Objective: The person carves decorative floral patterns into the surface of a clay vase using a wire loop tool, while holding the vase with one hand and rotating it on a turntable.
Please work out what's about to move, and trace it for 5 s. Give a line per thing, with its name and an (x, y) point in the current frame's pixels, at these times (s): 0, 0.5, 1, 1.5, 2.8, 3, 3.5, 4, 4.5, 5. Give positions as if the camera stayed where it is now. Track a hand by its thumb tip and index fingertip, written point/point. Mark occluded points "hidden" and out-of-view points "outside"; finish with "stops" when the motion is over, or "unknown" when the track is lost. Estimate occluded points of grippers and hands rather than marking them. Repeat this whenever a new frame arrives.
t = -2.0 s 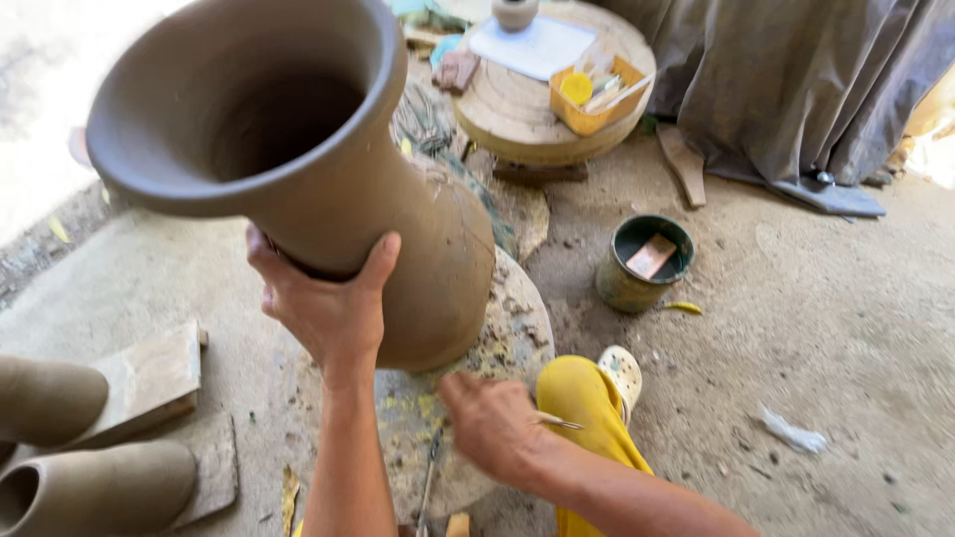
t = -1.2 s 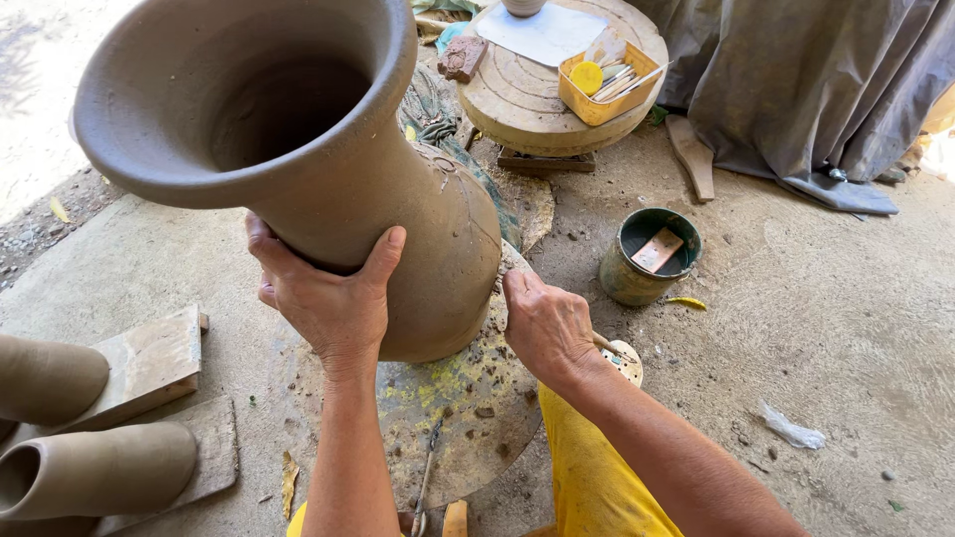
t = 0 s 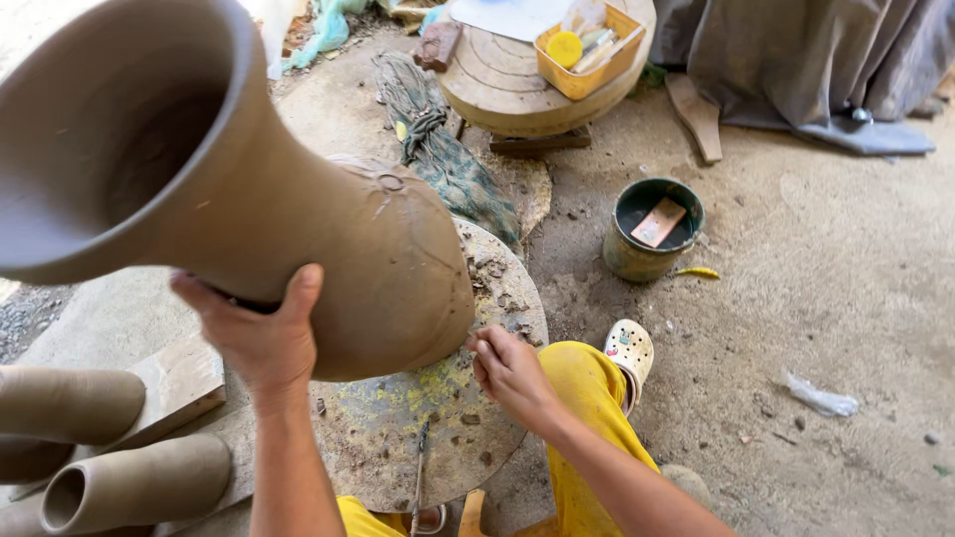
large clay vase: (269, 224) (281, 226) (281, 227) (284, 227) (290, 221) (287, 222) (290, 218) (281, 224) (292, 225) (294, 216)
wooden-handled wire loop tool: (507, 373) (486, 357) (482, 354) (486, 353) (489, 360) (485, 354) (489, 348) (492, 363) (491, 352) (500, 381)
left hand: (319, 261)/(205, 247) (310, 283)/(183, 234) (305, 281)/(191, 240) (308, 284)/(191, 245) (313, 280)/(205, 233) (314, 279)/(203, 238) (322, 273)/(206, 236) (313, 280)/(205, 239) (324, 280)/(211, 242) (323, 285)/(206, 249)
right hand: (480, 341)/(469, 353) (462, 329)/(457, 350) (460, 326)/(457, 354) (466, 326)/(460, 354) (476, 339)/(475, 367) (470, 328)/(472, 355) (471, 325)/(482, 351) (481, 342)/(486, 369) (474, 329)/(483, 357) (468, 354)/(480, 383)

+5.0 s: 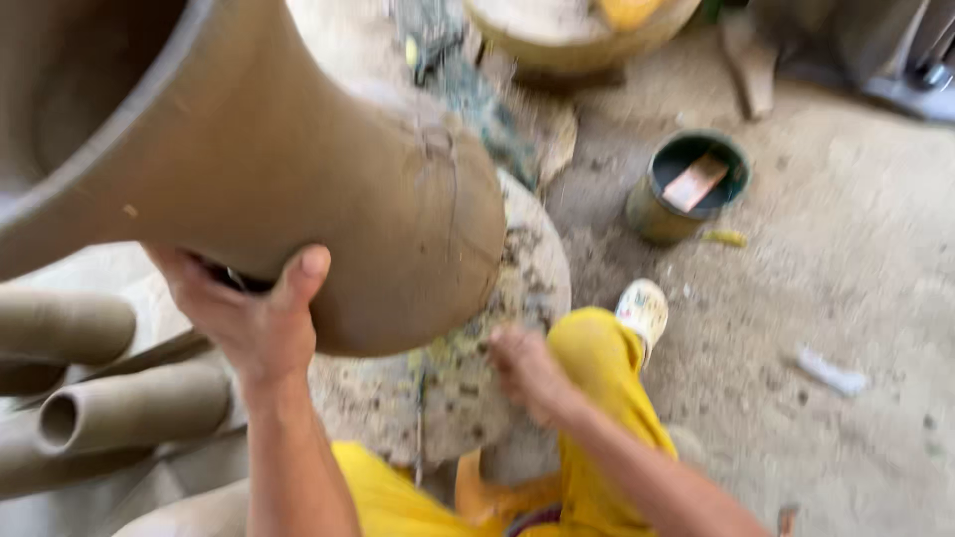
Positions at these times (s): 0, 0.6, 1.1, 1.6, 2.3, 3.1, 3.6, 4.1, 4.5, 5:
large clay vase: (276, 179) (284, 179) (278, 182) (275, 181) (273, 180) (274, 188) (301, 184) (294, 192) (314, 185) (305, 210)
wooden-handled wire loop tool: (519, 365) (512, 336) (510, 382) (512, 337) (516, 337) (546, 319) (558, 252) (557, 250) (559, 252) (583, 228)
left hand: (313, 276)/(167, 217) (318, 266)/(187, 211) (314, 269)/(180, 202) (317, 265)/(188, 204) (312, 262)/(192, 205) (304, 265)/(187, 208) (294, 263)/(185, 206) (292, 269)/(181, 221) (344, 258)/(146, 216) (334, 278)/(146, 251)
right hand: (484, 334)/(496, 367) (493, 309)/(503, 340) (488, 334)/(491, 358) (493, 308)/(500, 341) (503, 311)/(514, 341) (514, 302)/(521, 320) (500, 269)/(516, 264) (498, 276)/(519, 268) (498, 277)/(514, 269) (521, 238)/(531, 252)

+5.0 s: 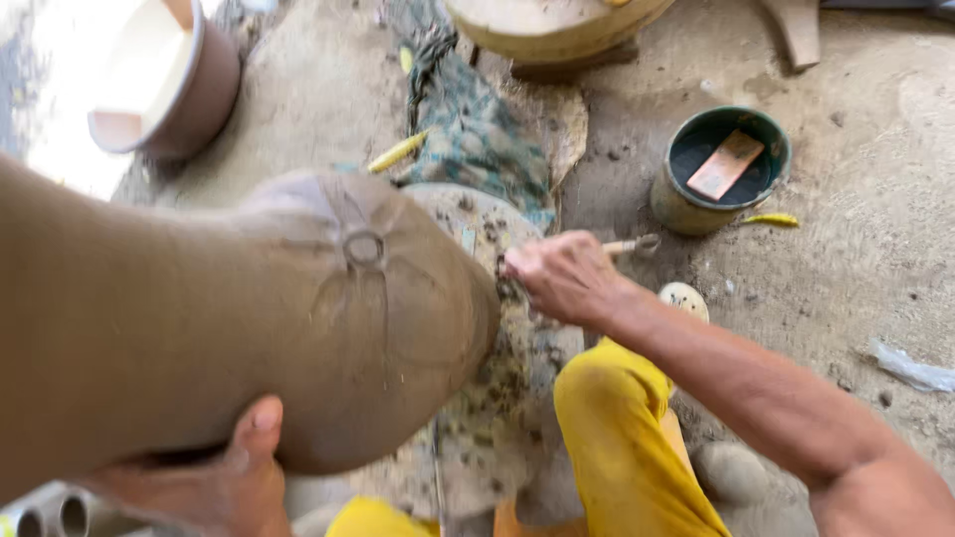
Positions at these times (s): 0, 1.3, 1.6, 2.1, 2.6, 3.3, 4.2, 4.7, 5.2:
large clay vase: (216, 328) (169, 292) (168, 330) (177, 327) (194, 334) (194, 334) (238, 200) (244, 202) (236, 206)
wooden-handled wire loop tool: (582, 254) (589, 271) (583, 353) (623, 466) (690, 498) (609, 383) (439, 394) (398, 353) (414, 359)
thin metal carving knife: (439, 477) (439, 477) (439, 477) (439, 477) (414, 438) hidden (386, 435) stops
left hand: (260, 402)/(58, 393) (275, 369)/(81, 360) (267, 384)/(69, 349) (250, 386)/(90, 315) (428, 455)/(401, 457) (299, 383)/(58, 396) (137, 135)/(62, 100) (137, 133)/(72, 101) (141, 153)/(75, 100)
right hand: (512, 273)/(524, 287) (535, 256)/(533, 265) (532, 341)/(521, 324) (582, 408)/(566, 398) (675, 456)/(655, 441) (558, 341)/(534, 304) (383, 349)/(378, 347) (341, 313)/(329, 316) (360, 311)/(358, 328)

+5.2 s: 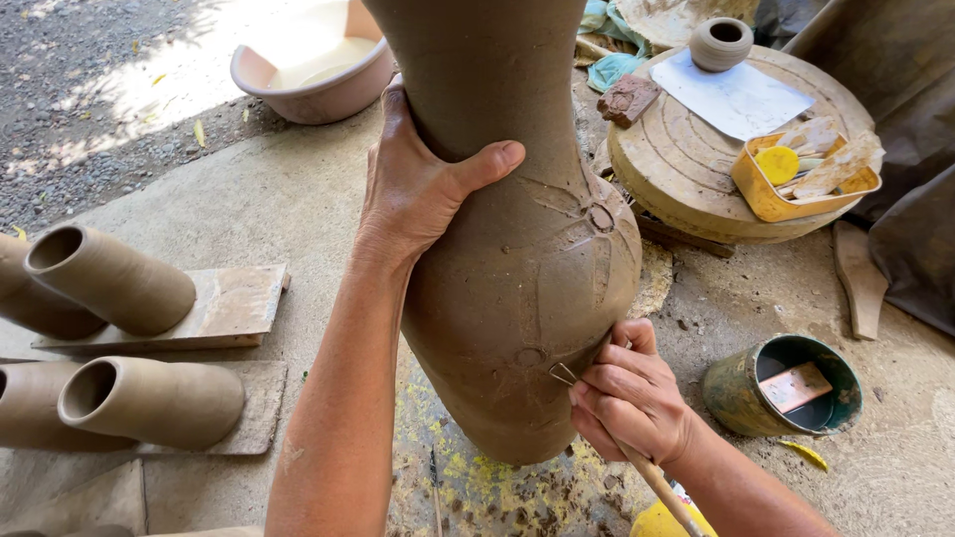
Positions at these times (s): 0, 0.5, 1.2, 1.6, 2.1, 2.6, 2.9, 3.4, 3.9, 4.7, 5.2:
large clay vase: (507, 231) (506, 231) (512, 228) (503, 226) (503, 226) (502, 231) (500, 237) (512, 241) (501, 229) (501, 238) (482, 257)
wooden-handled wire loop tool: (639, 459) (656, 489) (626, 471) (647, 477) (668, 448) (642, 470) (681, 461) (656, 481) (767, 460) (788, 345) outside
left hand: (516, 162)/(433, 81) (516, 160)/(432, 94) (516, 162)/(431, 108) (516, 167)/(431, 111) (512, 166)/(425, 121) (516, 165)/(419, 108) (516, 160)/(411, 104) (525, 181)/(428, 121) (520, 177)/(414, 113) (497, 206)/(410, 108) (524, 309)/(355, 198)
right hand: (577, 382)/(582, 399) (587, 403)/(595, 420) (593, 385)/(601, 402) (577, 390)/(591, 404) (616, 376)/(614, 391) (574, 384)/(588, 403) (622, 378)/(627, 387) (584, 396)/(602, 415) (658, 405)/(667, 386) (642, 343)/(648, 328) outside

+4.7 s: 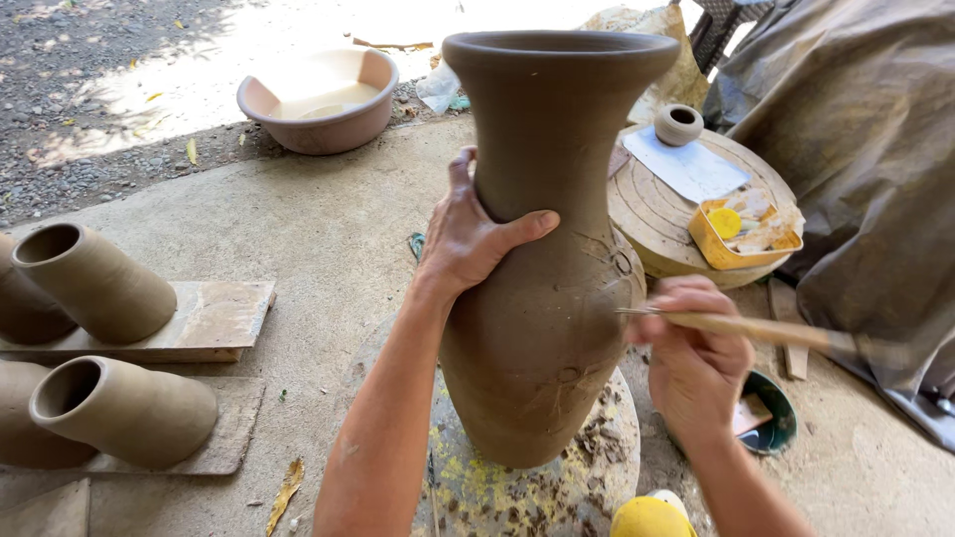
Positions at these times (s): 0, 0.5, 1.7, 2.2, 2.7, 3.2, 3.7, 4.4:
large clay vase: (540, 254) (564, 272) (593, 311) (578, 295) (581, 306) (587, 305) (589, 302) (578, 309)
wooden-handled wire loop tool: (754, 328) outside outside outside outside outside outside outside
left hand: (552, 226)/(475, 149) (570, 301)/(451, 209) (615, 348)/(472, 256) (597, 360)/(487, 246) (598, 364)/(492, 249) (594, 366)/(482, 250) (599, 367)/(489, 249) (585, 367)/(474, 262)
right hand: (654, 330)/(659, 318) outside/(658, 526) (648, 478)/(626, 463) (638, 462)/(627, 459) (662, 496)/(631, 476) (645, 472)/(632, 468) (641, 465)/(630, 461) (647, 472)/(633, 466)

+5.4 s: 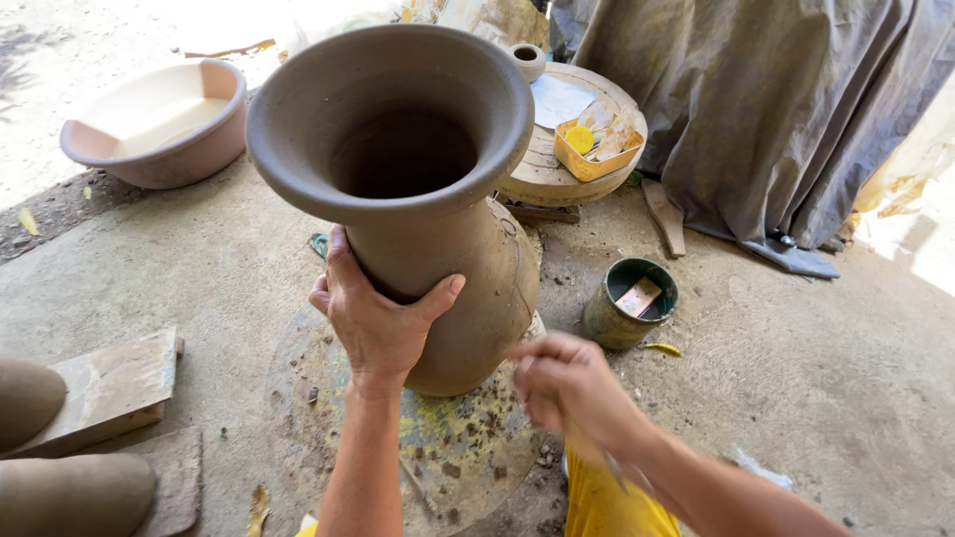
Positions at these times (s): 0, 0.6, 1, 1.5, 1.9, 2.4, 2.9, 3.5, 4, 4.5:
large clay vase: (425, 227) (424, 224) (424, 232) (433, 232) (433, 232) (433, 232) (433, 232) (446, 214) stops
wooden-handled wire loop tool: (579, 430) (578, 416) (564, 424) (636, 478) (630, 449) (644, 450) (607, 352) (586, 349) (573, 339) (588, 393)
left hand: (461, 282)/(342, 215) (455, 281)/(338, 220) (459, 289)/(336, 227) (442, 302)/(325, 261) (535, 445)/(524, 440) (536, 496)/(536, 502) (410, 400)/(356, 370) (446, 305)/(324, 246) (441, 317)/(325, 261) (453, 297)/(304, 247)
right hand: (512, 372)/(497, 365) (541, 356)/(530, 355) (520, 356)/(513, 355) (607, 411)/(587, 389) (627, 391)/(622, 370) (610, 460)/(599, 458) (554, 354)/(563, 345) (527, 344)/(545, 336) (530, 322)/(540, 319) (574, 364)/(560, 350)

